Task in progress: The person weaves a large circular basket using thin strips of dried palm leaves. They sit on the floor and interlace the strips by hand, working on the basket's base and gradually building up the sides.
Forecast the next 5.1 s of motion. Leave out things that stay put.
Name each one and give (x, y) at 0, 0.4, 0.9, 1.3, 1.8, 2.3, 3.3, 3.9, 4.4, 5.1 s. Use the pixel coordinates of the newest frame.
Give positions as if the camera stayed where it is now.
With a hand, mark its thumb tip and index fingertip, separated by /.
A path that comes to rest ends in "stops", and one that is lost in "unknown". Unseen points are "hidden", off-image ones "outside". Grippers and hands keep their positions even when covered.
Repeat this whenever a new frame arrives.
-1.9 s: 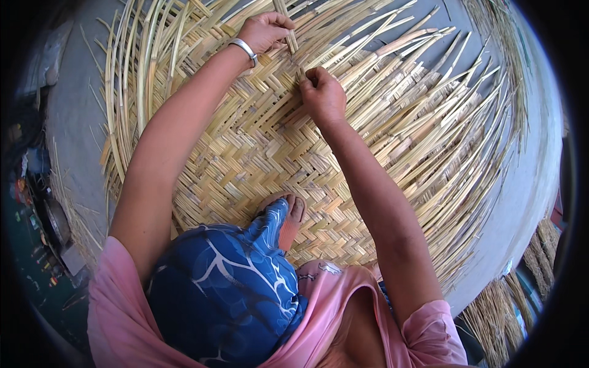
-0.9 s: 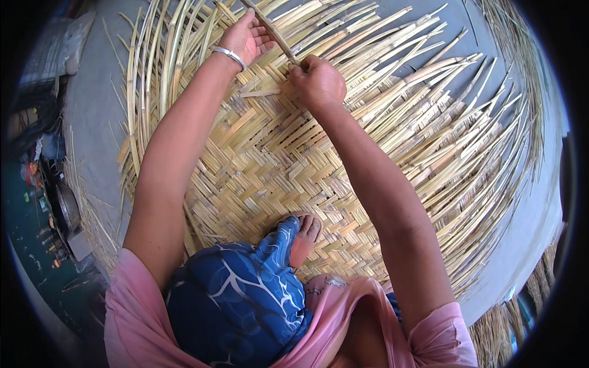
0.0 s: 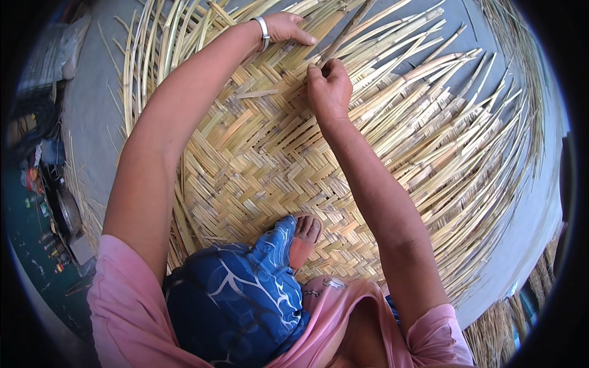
flat dried weaving strip: (344, 33) (338, 30) (304, 2) (303, 1) outside (280, 13) outside (235, 5) hidden hidden
left hand: (317, 44)/(313, 36) (308, 33)/(313, 30) (271, 14)/(276, 11) (285, 21)/(277, 11) outside/(273, 3) outside (248, 10)/(237, 11) (239, 14)/(228, 12) (273, 24)/(265, 9) (278, 12)/(267, 9)
right hand: (312, 68)/(318, 71) (308, 68)/(315, 68) (301, 69)/(305, 61) (302, 70)/(306, 62) (303, 71)/(310, 65) (294, 72)/(294, 68) (303, 80)/(305, 73) (301, 85)/(301, 80) stops

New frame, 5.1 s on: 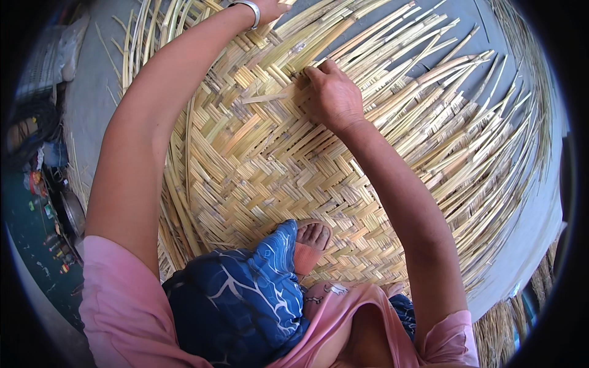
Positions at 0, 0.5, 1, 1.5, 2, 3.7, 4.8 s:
left hand: (285, 7)/(274, 4) (278, 36)/(278, 11) (280, 32)/(280, 12) (286, 18)/(281, 17) (289, 16)/(274, 11) (274, 63)/(270, 36) (404, 156)/(406, 143)
right hand: (311, 90)/(310, 81) (314, 90)/(310, 81) (315, 90)/(310, 81) (284, 58)/(277, 45) (282, 67)/(273, 54) unknown

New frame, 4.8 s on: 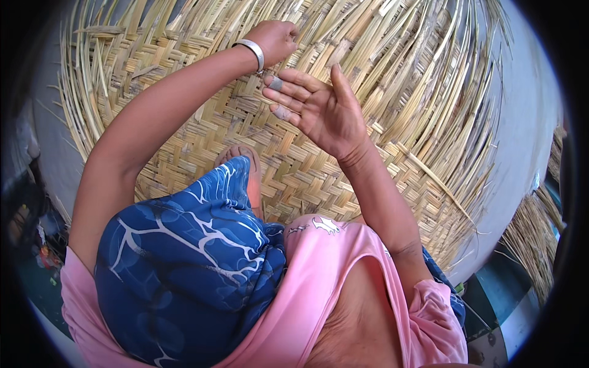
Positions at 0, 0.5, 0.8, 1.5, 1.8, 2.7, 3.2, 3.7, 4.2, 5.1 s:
long pale weaving strip: (437, 181) (437, 181) (437, 181) (437, 181) (437, 181) (437, 181) (437, 181) (440, 186) (461, 214) (473, 209)
left hand: (296, 46)/(294, 35) (300, 61)/(291, 48) (298, 60)/(293, 53) (297, 70)/(295, 64) (285, 58)/(286, 50) (275, 53)/(272, 40) (350, 87)/(348, 78) (345, 120)/(341, 110) (348, 117)/(344, 108) (482, 175)/(489, 176)
right hand: (340, 63)/(280, 74) (301, 110)/(274, 127) (298, 113)/(277, 125) (306, 54)/(306, 52) (298, 43)/(298, 39) (434, 195)/(428, 191) (456, 206)/(453, 205) (465, 210)/(463, 208) (489, 230)/(489, 227) (480, 188)/(485, 186)

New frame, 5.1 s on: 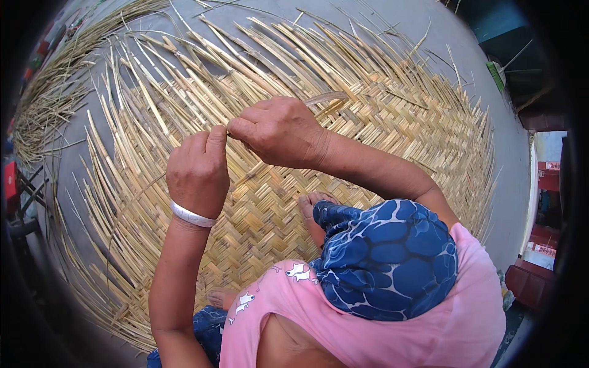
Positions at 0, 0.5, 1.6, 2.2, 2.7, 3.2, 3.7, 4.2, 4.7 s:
long pale weaving strip: (322, 98) (334, 97) (260, 111) (211, 114) (167, 123) (166, 125) (168, 128) stops
thin dried strip piece: (124, 210) hidden (187, 275) stops
left hand: (217, 144)/(220, 130) (196, 99)/(206, 104) (250, 167)/(239, 171) (239, 167)/(235, 163) (225, 158)/(223, 155) (217, 150)/(228, 158) stops
right hand: (244, 134)/(239, 129) (257, 121)/(257, 122) (287, 116)/(283, 124) (257, 121)/(256, 117) (244, 130)/(251, 121) (261, 125)/(261, 112) (268, 124)/(273, 119) (261, 126)/(265, 121) (262, 120)/(269, 116)

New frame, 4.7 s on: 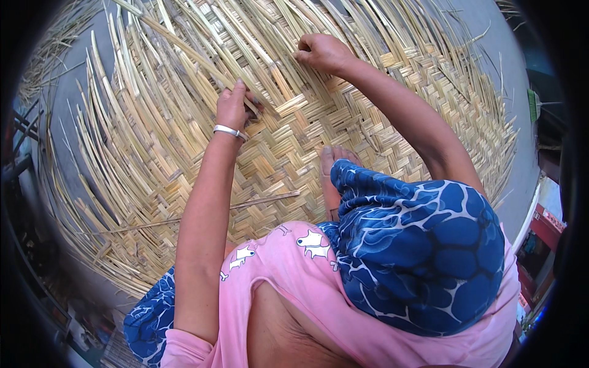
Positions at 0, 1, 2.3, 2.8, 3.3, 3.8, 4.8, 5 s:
long pale weaving strip: (184, 48) (190, 52) (197, 53) (248, 37) (270, 26) (324, 50) (385, 53) (394, 49)
left hand: (238, 78)/(245, 89) (240, 79)/(246, 90) (243, 84)/(247, 86) (263, 83)/(267, 85) (274, 84)/(278, 86) (267, 86)/(266, 82) (273, 114)/(277, 100) (316, 89)/(319, 75)
right hand: (296, 55)/(305, 52) (305, 65)/(311, 57) (282, 60)/(280, 56) (268, 36)/(261, 45) (268, 36)/(266, 34) (319, 45)/(319, 48) (352, 60)/(352, 63) (412, 51)/(406, 48)

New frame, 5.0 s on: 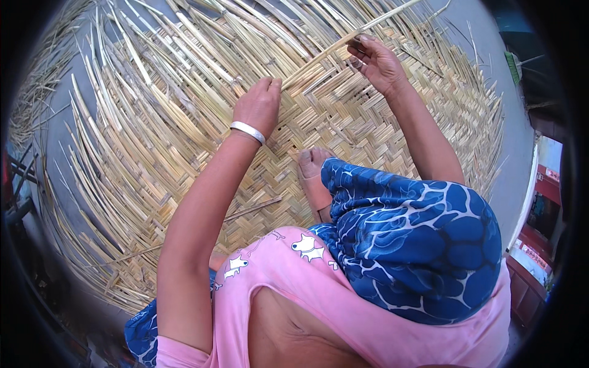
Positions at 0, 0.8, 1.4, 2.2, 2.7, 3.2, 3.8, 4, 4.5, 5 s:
long pale weaving strip: (345, 40) (233, 27) (246, 41) (294, 26) (291, 18) (353, 33) (365, 30) (327, 10) outside (331, 13)
left hand: (277, 97)/(278, 83) (277, 79)/(268, 84) (277, 76)/(269, 82) (284, 77)/(281, 74) (284, 77)/(281, 76) (283, 77)/(279, 79) (339, 52)/(328, 52) (331, 44)/(321, 50) (319, 43)/(315, 47) (328, 45)/(322, 45)
right hand: (364, 38)/(358, 37) (276, 26)/(277, 19) (254, 12)/(255, 12) (292, 16)/(293, 25) (288, 9)/(290, 12) (339, 37)/(342, 39) (372, 21)/(359, 30) (342, 2)/(331, 14) (303, 23)/(301, 18) (325, 7)/(320, 7)

